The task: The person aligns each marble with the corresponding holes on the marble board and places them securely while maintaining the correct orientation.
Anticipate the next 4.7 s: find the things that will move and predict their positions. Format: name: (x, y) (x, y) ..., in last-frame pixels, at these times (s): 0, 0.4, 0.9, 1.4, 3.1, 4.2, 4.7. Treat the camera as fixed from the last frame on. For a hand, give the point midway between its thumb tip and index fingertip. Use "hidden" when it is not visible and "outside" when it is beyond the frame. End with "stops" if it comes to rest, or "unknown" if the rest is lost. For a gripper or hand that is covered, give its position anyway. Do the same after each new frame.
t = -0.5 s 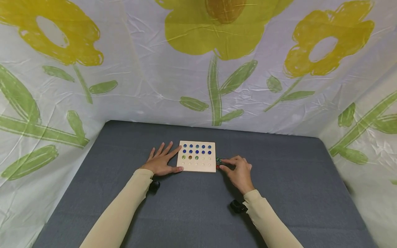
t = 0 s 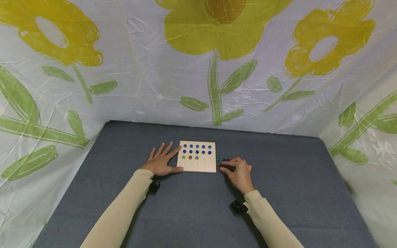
light blue marble: (221, 165) (222, 166) (222, 166) (222, 167) (205, 159) stops
right hand: (217, 166) (217, 166) (217, 168) (217, 167) (201, 158) stops

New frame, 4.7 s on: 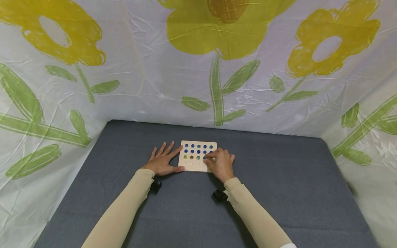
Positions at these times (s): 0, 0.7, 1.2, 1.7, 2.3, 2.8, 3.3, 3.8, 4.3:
red marble: (220, 167) (220, 167) (220, 167) (220, 167) (220, 167) (219, 168) (220, 166) (216, 162) (212, 159)
right hand: (201, 158) (205, 159) (213, 162) (215, 167) (215, 168) (215, 168) (215, 166) (212, 162) (208, 159)

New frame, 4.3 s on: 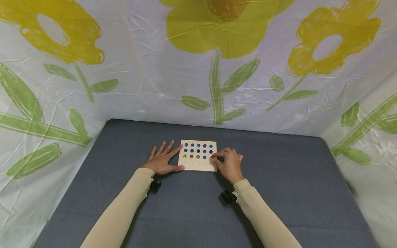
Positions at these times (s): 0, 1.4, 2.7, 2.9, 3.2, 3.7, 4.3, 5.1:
amber brown marble: hidden hidden (233, 160) (233, 160) (233, 160) (233, 161) (230, 162) (211, 162)
right hand: (208, 158) (207, 157) (228, 160) (228, 160) (228, 161) (229, 162) (225, 162) (207, 162)

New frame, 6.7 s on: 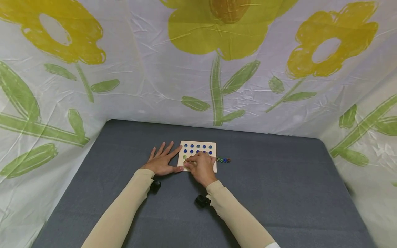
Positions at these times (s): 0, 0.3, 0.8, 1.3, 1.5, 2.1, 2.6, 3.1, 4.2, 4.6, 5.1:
right hand: (181, 162) (180, 162) (180, 163) (180, 162) (181, 161) (187, 162) (194, 162) (202, 160) (216, 159) (222, 158) (225, 159)

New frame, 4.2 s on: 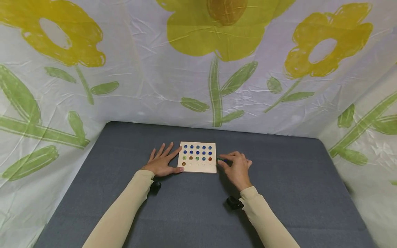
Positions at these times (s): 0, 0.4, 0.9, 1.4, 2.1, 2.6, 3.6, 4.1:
orange-red marble: (228, 161) (228, 161) (228, 161) (228, 161) (228, 161) (220, 162) (205, 164) (196, 164)
right hand: (216, 159) (221, 159) (225, 160) (224, 161) (223, 161) (215, 163) (200, 164) (192, 164)

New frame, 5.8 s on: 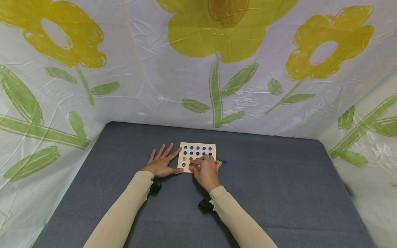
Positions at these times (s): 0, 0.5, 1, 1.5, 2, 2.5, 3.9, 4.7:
dark blue marble: (225, 162) (225, 162) hidden hidden hidden hidden (223, 163) (210, 165)
right hand: (186, 165) (189, 163) (196, 163) (204, 161) (213, 160) (219, 160) (219, 162) (206, 164)

